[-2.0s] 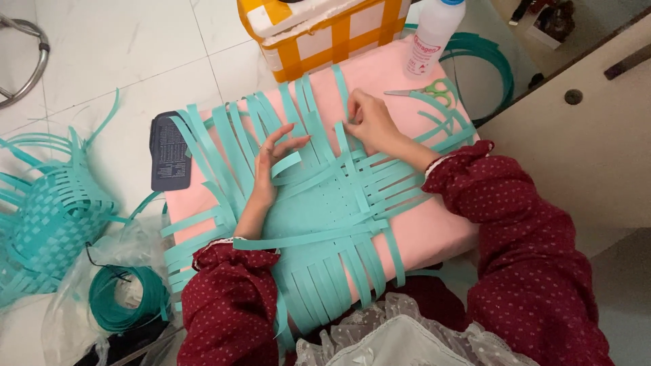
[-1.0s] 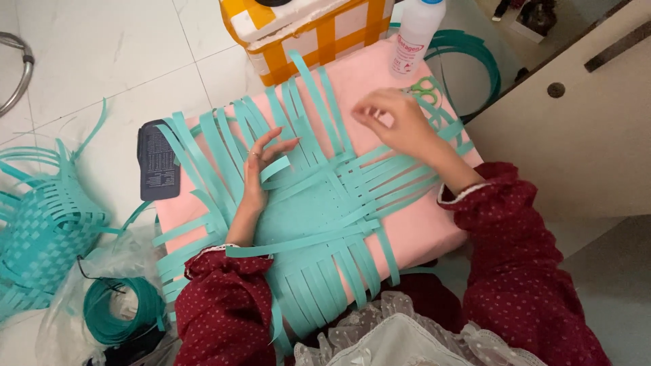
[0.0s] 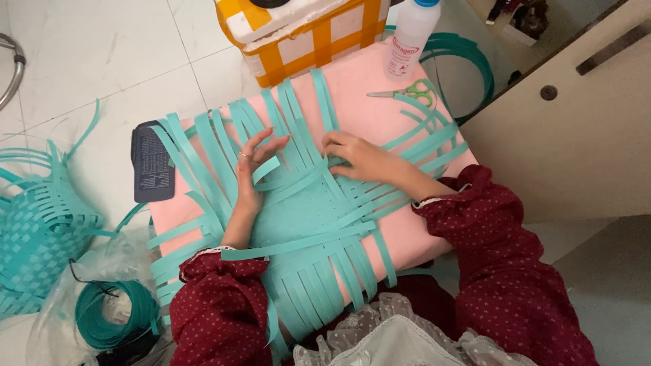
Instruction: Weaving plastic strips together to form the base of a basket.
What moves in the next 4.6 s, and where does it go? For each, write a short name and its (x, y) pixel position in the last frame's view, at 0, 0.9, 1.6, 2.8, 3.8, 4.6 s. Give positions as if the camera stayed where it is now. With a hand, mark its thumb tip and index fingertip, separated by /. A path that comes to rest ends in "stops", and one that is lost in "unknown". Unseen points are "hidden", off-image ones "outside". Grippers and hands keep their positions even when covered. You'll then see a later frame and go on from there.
left hand: (234, 158)/(270, 128) (210, 168)/(245, 143) (242, 158)/(263, 130) (307, 167)/(319, 137) (365, 178)/(371, 147) (355, 170)/(354, 138)
right hand: (331, 170)/(328, 159) (329, 165)/(326, 155) (333, 141)/(341, 141) (390, 136)/(373, 126) (382, 164)/(384, 141) (364, 176)/(356, 150)

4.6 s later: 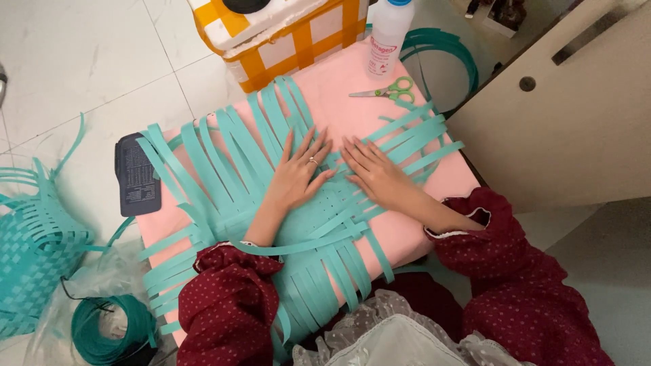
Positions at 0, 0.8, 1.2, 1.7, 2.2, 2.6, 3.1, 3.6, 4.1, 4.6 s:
light teal woven strip basket base: (284, 206) (285, 204) (285, 204) (285, 204) (284, 203) (284, 204) (284, 204) (280, 191) (277, 189) (276, 187)
left hand: (336, 171)/(334, 140) (369, 219)/(340, 146) (359, 216)/(337, 150) (360, 216)/(338, 150) (362, 216)/(337, 150) (361, 215)/(337, 150) (361, 216)/(336, 148) (352, 199)/(332, 135) (347, 190)/(326, 124) (348, 180)/(328, 125)
right hand: (346, 177)/(337, 152) (349, 173)/(337, 150) (350, 178)/(339, 157) (365, 235)/(373, 224) (369, 245)/(377, 239) (371, 237)/(371, 229) (410, 195)/(433, 166) (523, 163)/(615, 207) (333, 210)/(332, 187) (335, 212)/(334, 194)

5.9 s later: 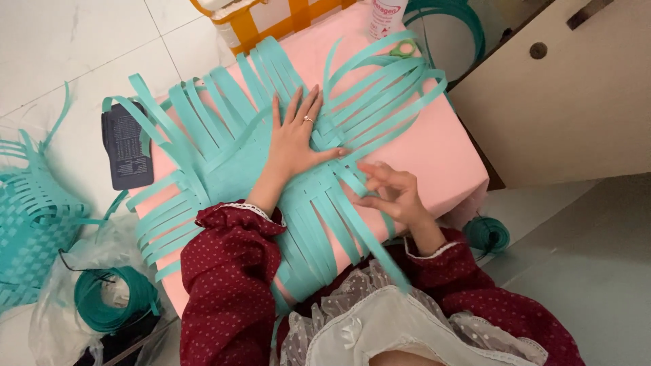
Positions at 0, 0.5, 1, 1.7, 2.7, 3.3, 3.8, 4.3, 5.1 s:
light teal woven strip basket base: (273, 159) (272, 160) (272, 159) (271, 159) (272, 160) (274, 160) (273, 161) (272, 167) (267, 177)
left hand: (350, 152)/(324, 92) (351, 154)/(324, 92) (350, 154)/(323, 92) (352, 152)/(325, 90) (351, 152)/(326, 90) (351, 157)/(324, 93) (352, 160)/(323, 90) (318, 146)/(273, 67) (225, 252)/(212, 237)
right hand: (358, 204)/(359, 166) (371, 212)/(370, 201) (398, 224)/(404, 235) (367, 229)/(350, 195) (349, 200)/(356, 190) (361, 202)/(351, 203) (365, 215)/(354, 198) (306, 148)/(284, 137) (258, 235)/(240, 199)

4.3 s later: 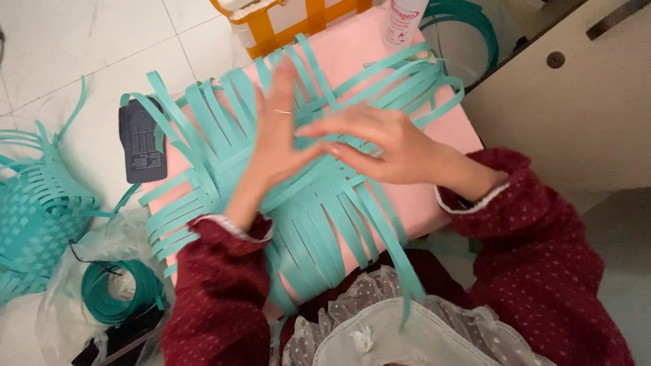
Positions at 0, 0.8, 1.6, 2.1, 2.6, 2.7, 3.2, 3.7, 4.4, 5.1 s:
light teal woven strip basket base: (289, 165) (280, 175) (277, 177) stops
left hand: (335, 146)/(294, 67) (235, 248)/(223, 233) (231, 234)/(217, 235) (222, 256)/(215, 242) (177, 244)/(183, 236) (161, 247)/(175, 239) (95, 292)/(82, 292) (228, 254)/(177, 241) (229, 263)/(216, 250) (197, 230)/(149, 206)
right hand: (327, 147)/(306, 135) (270, 232)/(253, 196) (245, 226)/(250, 200) (248, 221)/(252, 200) (248, 215)/(254, 199) (245, 214)/(254, 199) (247, 214)/(255, 200) (250, 213)/(255, 202) (260, 205)/(253, 199) (258, 205)/(252, 199)

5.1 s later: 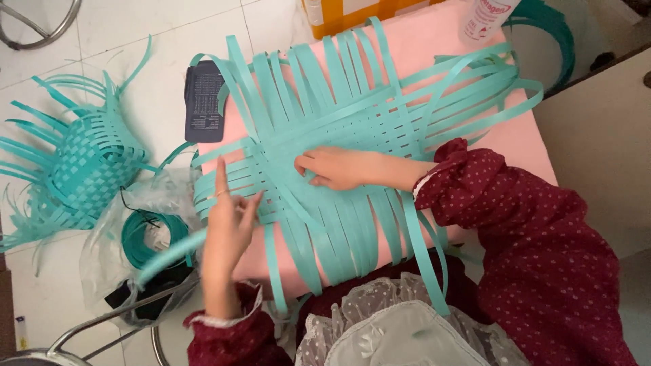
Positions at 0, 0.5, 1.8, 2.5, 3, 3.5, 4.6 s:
light teal woven strip basket base: (335, 156) (332, 153) (326, 166) stops
left hand: (256, 196)/(215, 164) (307, 207)/(250, 158) (291, 193)/(248, 158) (284, 199)/(246, 159) (290, 193)/(239, 157) (291, 194)/(243, 158) (264, 168)/(269, 147)
right hand: (313, 183)/(307, 176) (308, 185)/(303, 176) (244, 136)/(238, 135) (237, 102)/(226, 94) (241, 96)/(239, 91) (238, 119)/(248, 125) (280, 235)/(254, 208)

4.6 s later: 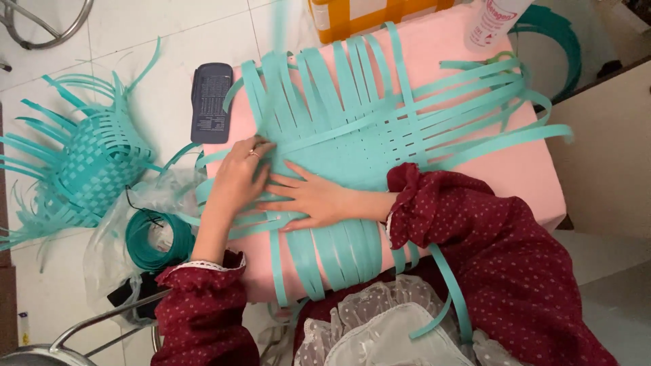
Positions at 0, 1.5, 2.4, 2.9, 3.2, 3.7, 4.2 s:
left hand: (268, 168)/(273, 147) (179, 207)/(137, 231) (282, 187)/(277, 179) (279, 166)/(248, 131) (272, 173)/(247, 140) (275, 172)/(248, 141) (278, 174)/(255, 142)
right hand: (282, 234)/(257, 208) (284, 229)/(256, 202) (283, 228)/(267, 205) (283, 229)/(267, 203) (280, 232)/(263, 204) (287, 213)/(276, 139) (344, 188)/(343, 99)

